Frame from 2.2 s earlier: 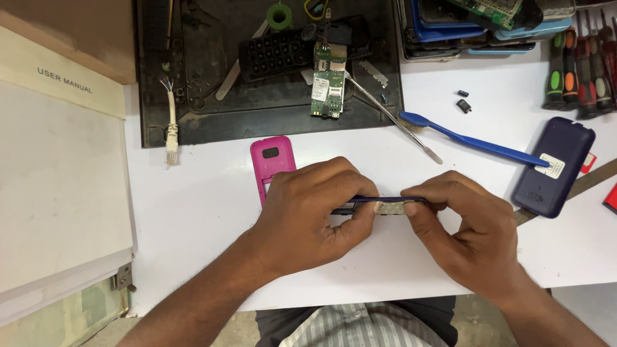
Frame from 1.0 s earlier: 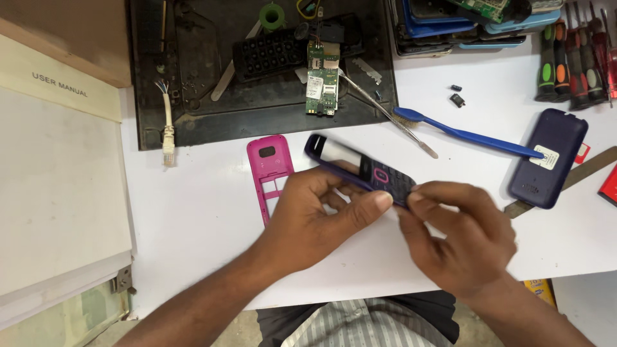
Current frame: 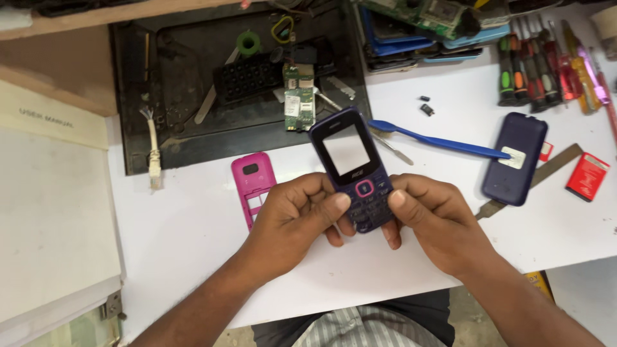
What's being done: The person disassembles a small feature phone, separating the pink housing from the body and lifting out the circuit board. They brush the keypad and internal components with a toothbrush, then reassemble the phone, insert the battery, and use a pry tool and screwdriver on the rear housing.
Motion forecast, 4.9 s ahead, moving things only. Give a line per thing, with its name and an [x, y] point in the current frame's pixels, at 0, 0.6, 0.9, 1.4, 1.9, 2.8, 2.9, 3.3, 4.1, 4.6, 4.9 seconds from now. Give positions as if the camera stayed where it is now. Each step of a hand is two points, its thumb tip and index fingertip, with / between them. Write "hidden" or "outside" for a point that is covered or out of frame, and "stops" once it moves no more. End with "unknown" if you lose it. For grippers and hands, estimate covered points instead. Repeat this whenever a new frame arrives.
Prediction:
purple phone front housing with keypad: [355, 170] [343, 156] [341, 164] [335, 143] [266, 116] [333, 139] [333, 141] [333, 142] [313, 166] [342, 177] [348, 180]
left hand: [342, 198]/[349, 207] [338, 195]/[343, 177] [344, 212]/[343, 181] [323, 183]/[326, 157] [264, 158]/[260, 122] [318, 195]/[324, 168] [317, 197]/[324, 172] [319, 196]/[323, 178] [317, 211]/[319, 201] [325, 205]/[329, 207] [332, 210]/[336, 212]
right hand: [402, 195]/[377, 206] [381, 190]/[376, 209] [380, 194]/[378, 216] [373, 206]/[370, 178] [368, 212]/[362, 199] [366, 178]/[358, 190] [367, 178]/[358, 191] [366, 180]/[359, 194] [356, 193]/[351, 209] [377, 182]/[361, 198] [385, 182]/[364, 198]

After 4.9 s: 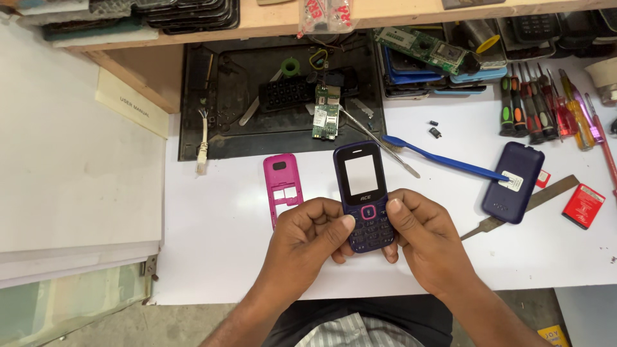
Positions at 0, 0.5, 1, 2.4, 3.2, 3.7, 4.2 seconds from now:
purple phone front housing with keypad: [364, 197] [368, 188] [366, 187] [364, 147] [379, 126] [377, 168] [367, 175]
left hand: [348, 220]/[352, 224] [353, 221]/[358, 223] [351, 222]/[355, 223] [348, 187]/[350, 187] [358, 180]/[361, 177] [356, 223]/[360, 221] [350, 229]/[355, 234]
right hand: [398, 201]/[378, 216] [392, 203]/[374, 222] [398, 198]/[368, 208] unknown

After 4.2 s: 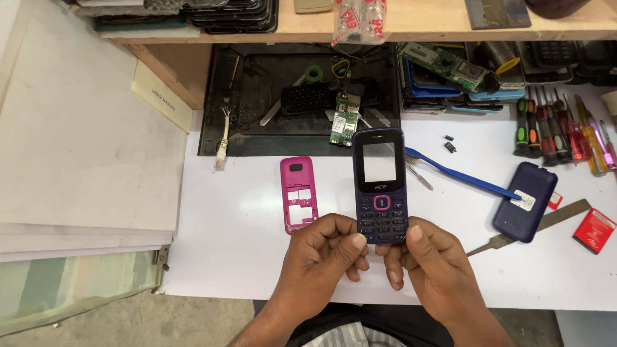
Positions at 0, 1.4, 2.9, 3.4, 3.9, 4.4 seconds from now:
purple phone front housing with keypad: [380, 186] [374, 187] [378, 203] [372, 204] [378, 198] [370, 211]
left hand: [359, 237]/[364, 242] [346, 225]/[356, 230] [352, 234]/[357, 237] [348, 231]/[354, 234] [349, 245]/[361, 229] [349, 231]/[358, 237]
right hand: [422, 226]/[387, 238] [402, 231]/[380, 239] [409, 223]/[386, 231] [406, 226]/[385, 228] [412, 221]/[393, 232] [408, 230]/[386, 232]

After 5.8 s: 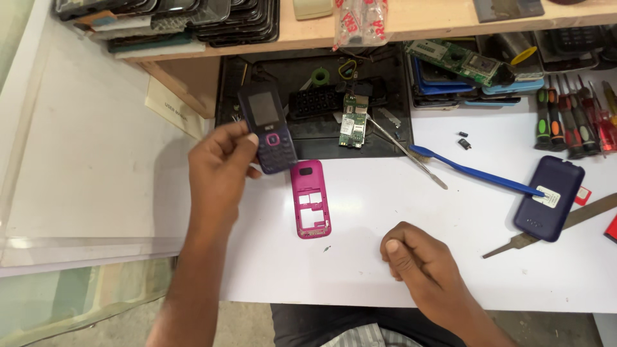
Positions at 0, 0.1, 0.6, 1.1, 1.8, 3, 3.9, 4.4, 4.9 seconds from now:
purple phone front housing with keypad: [268, 127] [264, 120] [274, 129] [281, 130] stops
dark green feature phone: hidden hidden hidden hidden hidden [507, 195] [413, 256] [432, 287] [446, 288]
left hand: [254, 139]/[257, 128] [251, 128]/[252, 116] [257, 130]/[252, 118] [284, 140]/[277, 132] [409, 235]/[407, 227] [438, 251]/[424, 185] [414, 280]/[408, 225] [433, 322]/[423, 254] [446, 323]/[439, 250]
right hand: [391, 242]/[386, 260] [388, 244]/[388, 265] [385, 254]/[384, 257] [375, 251]/[381, 263] [573, 122]/[576, 110] [578, 223]/[543, 222] [450, 232]/[443, 215] [452, 236]/[442, 230] [470, 227]/[457, 225]

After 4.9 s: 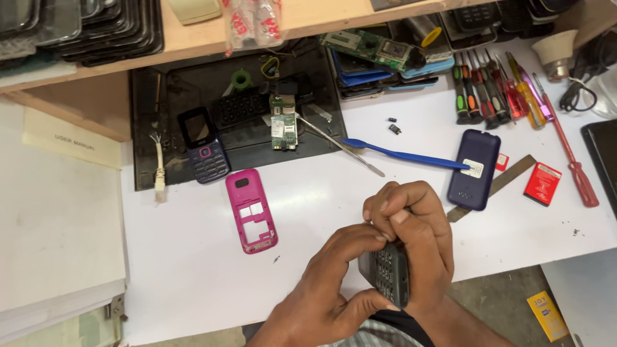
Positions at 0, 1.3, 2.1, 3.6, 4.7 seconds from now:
dark green feature phone: [388, 272] [332, 238] [359, 259] [366, 254] [366, 239]
left hand: [394, 305]/[379, 236] [277, 239]/[337, 205] [363, 276]/[363, 234] [361, 264]/[372, 233] [356, 232]/[365, 235]
right hand: [401, 209]/[389, 209] [359, 247]/[354, 223] [395, 227]/[391, 219] [419, 208]/[408, 212] [396, 253]/[390, 235]

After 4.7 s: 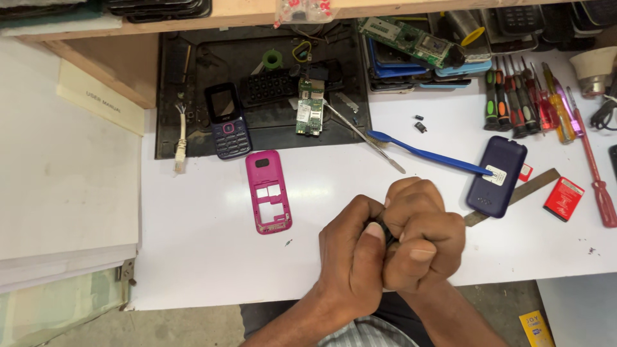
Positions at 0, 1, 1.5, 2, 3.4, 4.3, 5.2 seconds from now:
dark green feature phone: [385, 234] [343, 243] [347, 249] [348, 251] [351, 259] [340, 262] [317, 273]
metal pry tool: [364, 138] [384, 117] [434, 211] [448, 206] [452, 225] [487, 227] [424, 245]
left hand: [375, 226]/[381, 231] [320, 220]/[360, 234] [324, 237]/[359, 247] [332, 245]/[350, 249] [342, 251]/[352, 267] [348, 267]/[343, 273] [307, 227]/[329, 247]
right hand: [420, 249]/[410, 233] [373, 117]/[385, 116] [413, 226]/[402, 208] [414, 233]/[410, 216] [412, 269]/[381, 246] [421, 279]/[384, 250] [370, 259]/[357, 258]

